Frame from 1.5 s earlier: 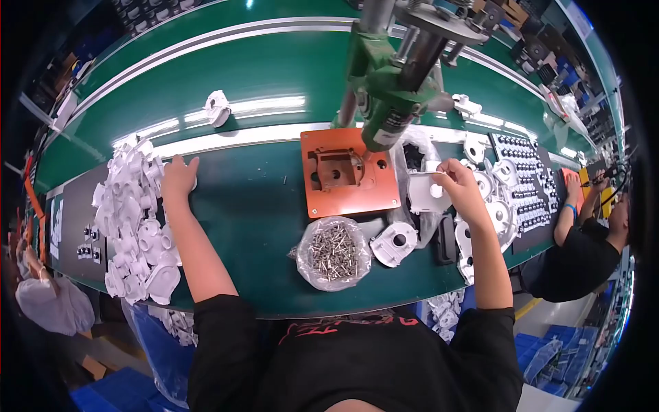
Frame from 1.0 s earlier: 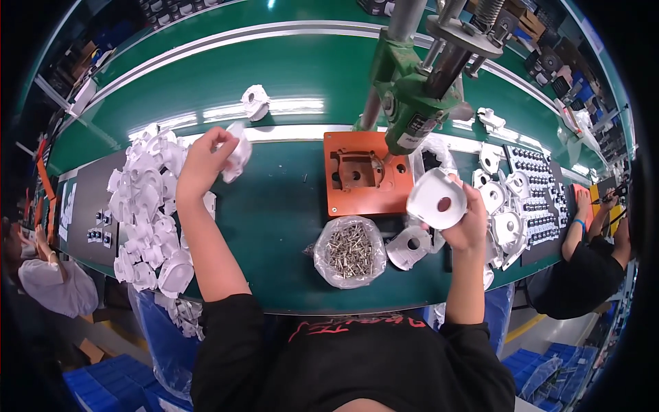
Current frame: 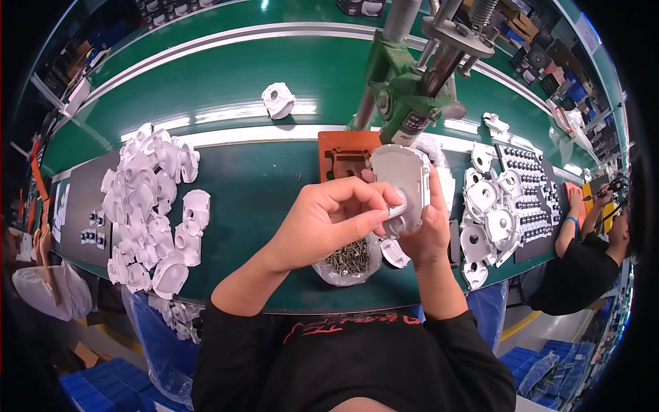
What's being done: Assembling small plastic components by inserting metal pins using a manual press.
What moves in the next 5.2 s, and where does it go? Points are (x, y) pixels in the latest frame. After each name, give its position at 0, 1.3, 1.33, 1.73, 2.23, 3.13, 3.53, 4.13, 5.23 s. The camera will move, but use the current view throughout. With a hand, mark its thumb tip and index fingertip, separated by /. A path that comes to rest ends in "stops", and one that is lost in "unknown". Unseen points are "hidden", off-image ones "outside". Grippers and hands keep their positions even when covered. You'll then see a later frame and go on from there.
white plastic housing with tube socket: (396, 188) (361, 165) (362, 165) (369, 166) (358, 166) (360, 164) stops
white plastic base plate with hole: (423, 185) (371, 176) (372, 176) (383, 172) (377, 177) stops
small black plastic cap: hidden hidden hidden (432, 189) (384, 162) (377, 166) stops
small metal pin: hidden hidden hidden hidden hidden hidden hidden (346, 245) (383, 161)
left hand: (376, 217)/(382, 211) (353, 184)/(354, 172) (356, 184)/(356, 173) (363, 185)/(368, 175) (358, 198)/(363, 176) (352, 185)/(365, 173) stops
right hand: (429, 206)/(408, 147) (426, 200)/(428, 188) (425, 202)/(428, 191) (432, 190)/(434, 188) (395, 167)/(395, 160) (376, 207)/(375, 189) (352, 251)/(350, 245) (354, 248)/(351, 237) (385, 164)/(384, 157)

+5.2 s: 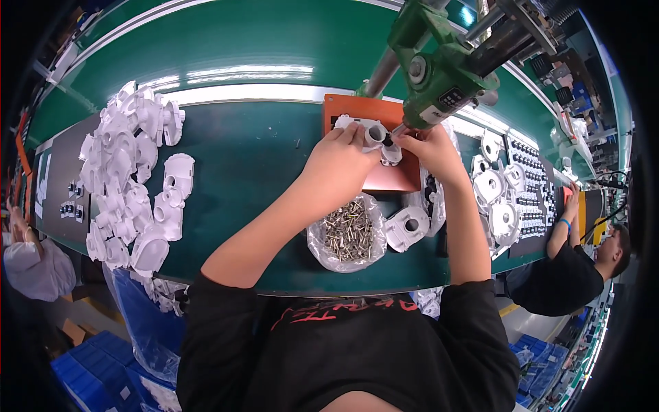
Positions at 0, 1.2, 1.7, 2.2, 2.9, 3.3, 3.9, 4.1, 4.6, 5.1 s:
white plastic housing with tube socket: (372, 135) (378, 136) (372, 134) (351, 134) (363, 107) (290, 36) stops
white plastic housing with tube socket: (169, 213) (169, 213) (169, 213) (169, 213) (169, 213) (170, 218) (172, 224) (181, 212) (260, 135) (337, 122)
white plastic base plate with hole: hidden hidden hidden hidden hidden hidden hidden hidden (496, 197) (516, 176)
metal press lever: hidden (482, 5) (509, 169) (502, 72) hidden hidden hidden hidden (485, 61) (485, 61)
left hand: (359, 163)/(369, 150) (362, 164)/(370, 150) (371, 159)/(384, 149) (363, 160)/(368, 139) (359, 118)/(347, 87) (224, 128)/(201, 109) (186, 200)/(167, 171) (178, 178)/(165, 161) (217, 102)/(256, 89) (287, 69)/(350, 80)
right hand: (396, 139)/(395, 131) outside (478, 293)/(504, 290) unknown

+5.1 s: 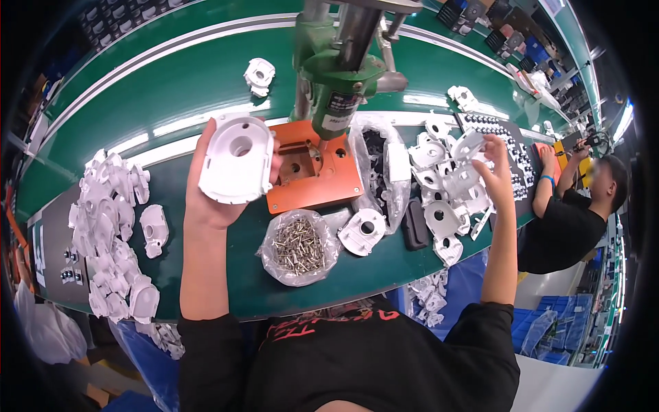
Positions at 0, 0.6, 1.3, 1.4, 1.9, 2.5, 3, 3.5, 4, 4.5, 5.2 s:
white plastic housing with tube socket: (238, 158) (302, 180) (312, 188) (317, 195) (321, 158) (309, 156) (311, 150) (309, 152) (304, 151) (303, 152) (300, 154)
white plastic base plate with hole: (470, 149) (344, 183) (360, 193) (351, 192) (335, 180) (328, 163) (325, 158) (324, 159) (326, 162) (325, 163) (325, 167)
small black plastic cap: hidden hidden hidden hidden hidden hidden hidden hidden hidden (374, 151) (325, 155)
left hand: (205, 122)/(257, 115) (319, 217)/(299, 151) (329, 236)/(310, 170) (331, 241)/(318, 179) (301, 185)/(295, 145) (303, 187)/(300, 164) (299, 167)/(300, 159) (297, 172)/(302, 160) (302, 170)/(303, 166) (301, 176)/(305, 167) (301, 184)/(307, 171)
right hand: (475, 161)/(484, 136) (345, 175)/(331, 150) (355, 179)/(344, 147) (359, 183)/(343, 149) (345, 182)/(336, 162) (388, 151)/(385, 135) (375, 162)/(377, 158) (376, 160)/(378, 153) (374, 164)/(373, 156) (374, 150)/(374, 145) (325, 154)/(325, 143)

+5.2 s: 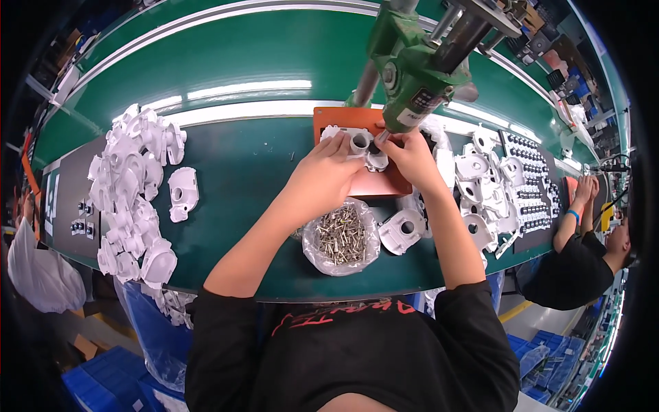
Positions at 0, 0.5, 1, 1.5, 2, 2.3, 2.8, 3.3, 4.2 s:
left hand: (350, 173)/(357, 161) (348, 177)/(358, 161) (334, 145)/(340, 130) (329, 140)/(332, 122) (337, 169)/(339, 153) (345, 182)/(349, 155) (344, 183)/(349, 154) (343, 178)/(353, 157) (353, 178)/(358, 163)
right hand: (375, 146)/(375, 135) (386, 152)/(394, 135) (376, 173)/(387, 148) (372, 169)/(384, 146) (376, 169)/(385, 144) (378, 172)/(387, 145) (381, 173)/(388, 146) (336, 245)/(334, 228) (409, 172)/(413, 176)

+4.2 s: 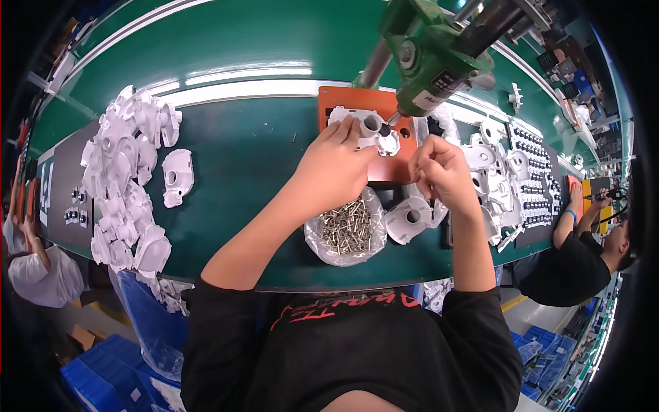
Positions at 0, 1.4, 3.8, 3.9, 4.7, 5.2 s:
white plastic housing with tube socket: (367, 126) (367, 126) (371, 128) (369, 127) (389, 127) (405, 130)
metal press lever: hidden hidden hidden hidden (493, 143) (495, 50)
small metal pin: (418, 169) (391, 126) hidden hidden hidden hidden
left hand: (360, 163)/(366, 148) (360, 169)/(364, 150) (335, 144)/(353, 146) (330, 145)/(348, 146) (351, 142)/(351, 132) (375, 126)/(368, 100)
right hand: (420, 160)/(424, 164) (390, 124)/(390, 121) unknown

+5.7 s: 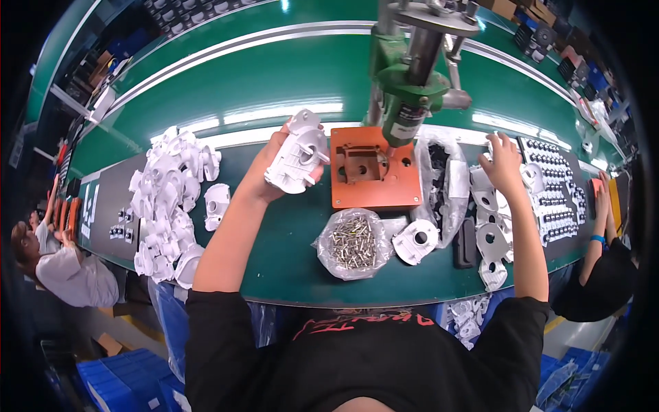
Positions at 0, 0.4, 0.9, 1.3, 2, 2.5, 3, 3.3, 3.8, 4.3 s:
white plastic housing with tube socket: (297, 154) (288, 154) (280, 120) (333, 91) (333, 91) (333, 91) (333, 91) (333, 91) (333, 91) hidden
white plastic housing with tube socket: (216, 205) (216, 205) (216, 205) (221, 210) (374, 182) (384, 187) (371, 185) (344, 235) (377, 174) (363, 152)
white plastic base plate with hole: (482, 177) (481, 174) (483, 163) (509, 180) (419, 208) (405, 186) (407, 182) (364, 221) (403, 190) (380, 161)
left hand: (292, 127)/(318, 126) (276, 121)/(317, 122) (281, 107)/(281, 105) (234, 170)/(220, 164) (348, 200)/(351, 183) (376, 170)/(378, 159) (363, 156)/(367, 155) (373, 163)/(378, 171) (353, 159)/(377, 151) (356, 182)/(348, 171)
right hand: (480, 154)/(487, 135) (483, 174)/(493, 151) (497, 153)/(496, 159) (524, 169)/(505, 159) (446, 177)/(410, 177) (371, 232)/(394, 185) (382, 221)/(408, 163) (387, 240)/(360, 197) (369, 241)/(427, 146) (431, 176)/(432, 149)

